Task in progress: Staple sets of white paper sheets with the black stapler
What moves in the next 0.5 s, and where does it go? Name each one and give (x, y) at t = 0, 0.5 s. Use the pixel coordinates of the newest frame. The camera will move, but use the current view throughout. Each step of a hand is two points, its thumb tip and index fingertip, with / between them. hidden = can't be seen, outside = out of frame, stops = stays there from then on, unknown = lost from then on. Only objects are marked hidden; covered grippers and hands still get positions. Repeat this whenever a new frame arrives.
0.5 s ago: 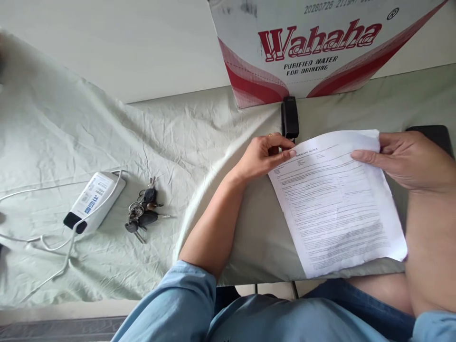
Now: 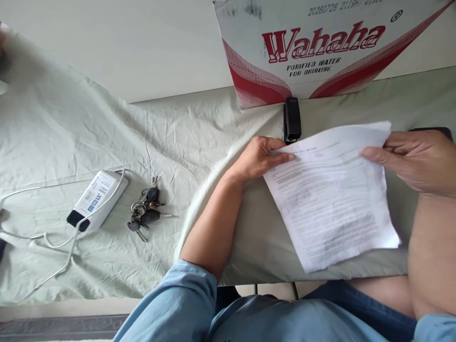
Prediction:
stack of white printed paper sheets: (333, 197) (335, 104)
left hand: (306, 160)/(268, 161) (261, 111)/(252, 126)
right hand: (361, 156)/(366, 152) (374, 150)/(371, 135)

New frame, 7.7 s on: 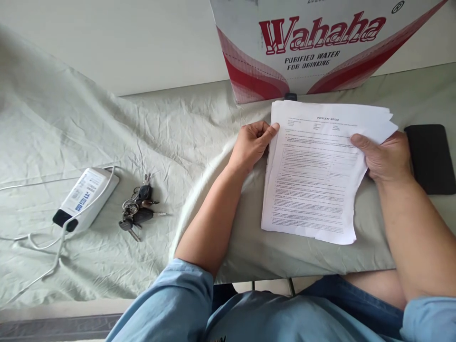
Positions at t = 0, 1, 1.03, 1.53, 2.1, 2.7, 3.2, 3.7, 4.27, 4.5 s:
stack of white printed paper sheets: (318, 171) (322, 161) (322, 161) (321, 161) (322, 162) (323, 158) (324, 157) (321, 155) stops
left hand: (293, 120)/(264, 142) (276, 121)/(272, 128) (276, 122)/(272, 128) (287, 115)/(271, 133) (287, 118)/(268, 134) (280, 112)/(260, 132) (286, 113)/(277, 133) (282, 113)/(282, 128) (277, 110)/(288, 122) (278, 109)/(288, 122)
right hand: (347, 141)/(355, 126) (361, 135)/(368, 124) (361, 135)/(368, 122) (361, 135)/(372, 119) (363, 134)/(371, 118) (370, 134)/(378, 118) (370, 131)/(376, 119) (368, 127)/(371, 121) (365, 125)/(367, 121) (364, 123)/(366, 122)

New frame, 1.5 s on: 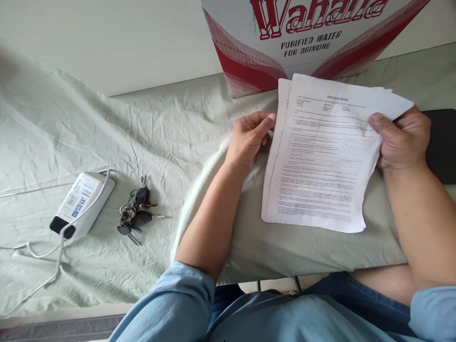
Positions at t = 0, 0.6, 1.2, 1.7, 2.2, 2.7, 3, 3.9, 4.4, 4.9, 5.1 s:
left hand: (285, 107)/(270, 127) (286, 109)/(267, 129) (278, 104)/(258, 127) (285, 103)/(276, 127) (280, 104)/(281, 121) (275, 101)/(287, 115) (276, 100)/(287, 115) (281, 103)/(290, 121) (279, 100)/(288, 121) (285, 101)/(293, 117) (284, 100)/(293, 116)
right hand: (366, 124)/(377, 106) (368, 123)/(376, 106) (375, 122)/(383, 106) (376, 119)/(381, 107) (374, 115)/(376, 109) (369, 113)/(372, 109) (369, 111)/(370, 111) (366, 112)/(369, 111) (394, 104)/(384, 104) (389, 100)/(387, 103) (389, 99)/(386, 107)

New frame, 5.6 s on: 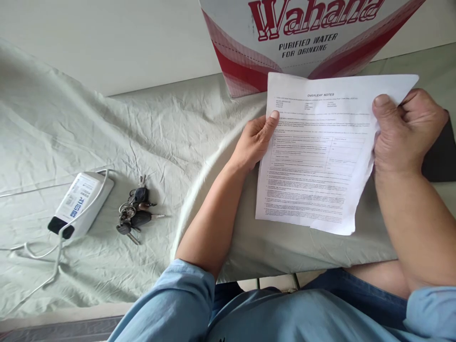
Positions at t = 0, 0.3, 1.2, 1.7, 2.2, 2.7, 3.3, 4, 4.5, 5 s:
stack of white printed paper sheets: (318, 152) (305, 145) (298, 89) (364, 88) (365, 148) (341, 167) (333, 182) (335, 178) (338, 177) (340, 178)
left hand: (284, 102)/(289, 117) (274, 97)/(283, 118) (231, 83)/(256, 86) (272, 124)/(268, 115) (283, 141)/(284, 135) (295, 134)/(269, 150) (287, 146)/(284, 137) (282, 144)/(279, 131) (279, 140)/(275, 133) (278, 139)/(274, 139)
right hand: (378, 99)/(377, 110) (366, 113)/(366, 98) (335, 158)/(341, 131) unknown

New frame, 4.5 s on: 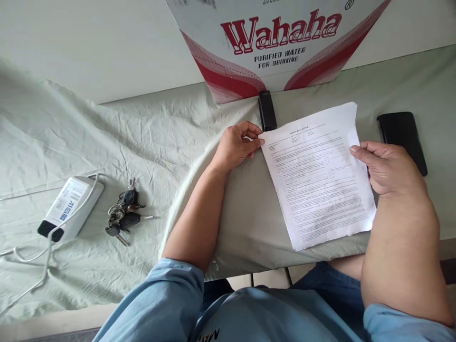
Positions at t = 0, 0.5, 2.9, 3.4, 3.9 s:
stack of white printed paper sheets: (318, 176) (320, 176) (308, 188) hidden hidden
left hand: (263, 142)/(259, 136) (263, 141)/(259, 142) (254, 138)/(265, 138) (257, 132)/(269, 120) (252, 137)/(270, 124)

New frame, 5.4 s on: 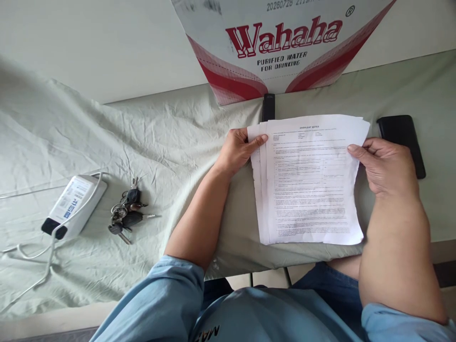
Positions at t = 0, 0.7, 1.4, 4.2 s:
stack of white printed paper sheets: (308, 181) (303, 175) (340, 78) (309, 186)
left hand: (275, 136)/(261, 143) (274, 134)/(263, 139) (240, 118)/(235, 114) (280, 165)/(260, 169)
right hand: (341, 147)/(350, 150) (339, 144)/(350, 143) (362, 149)/(384, 112) (336, 167)/(332, 159)

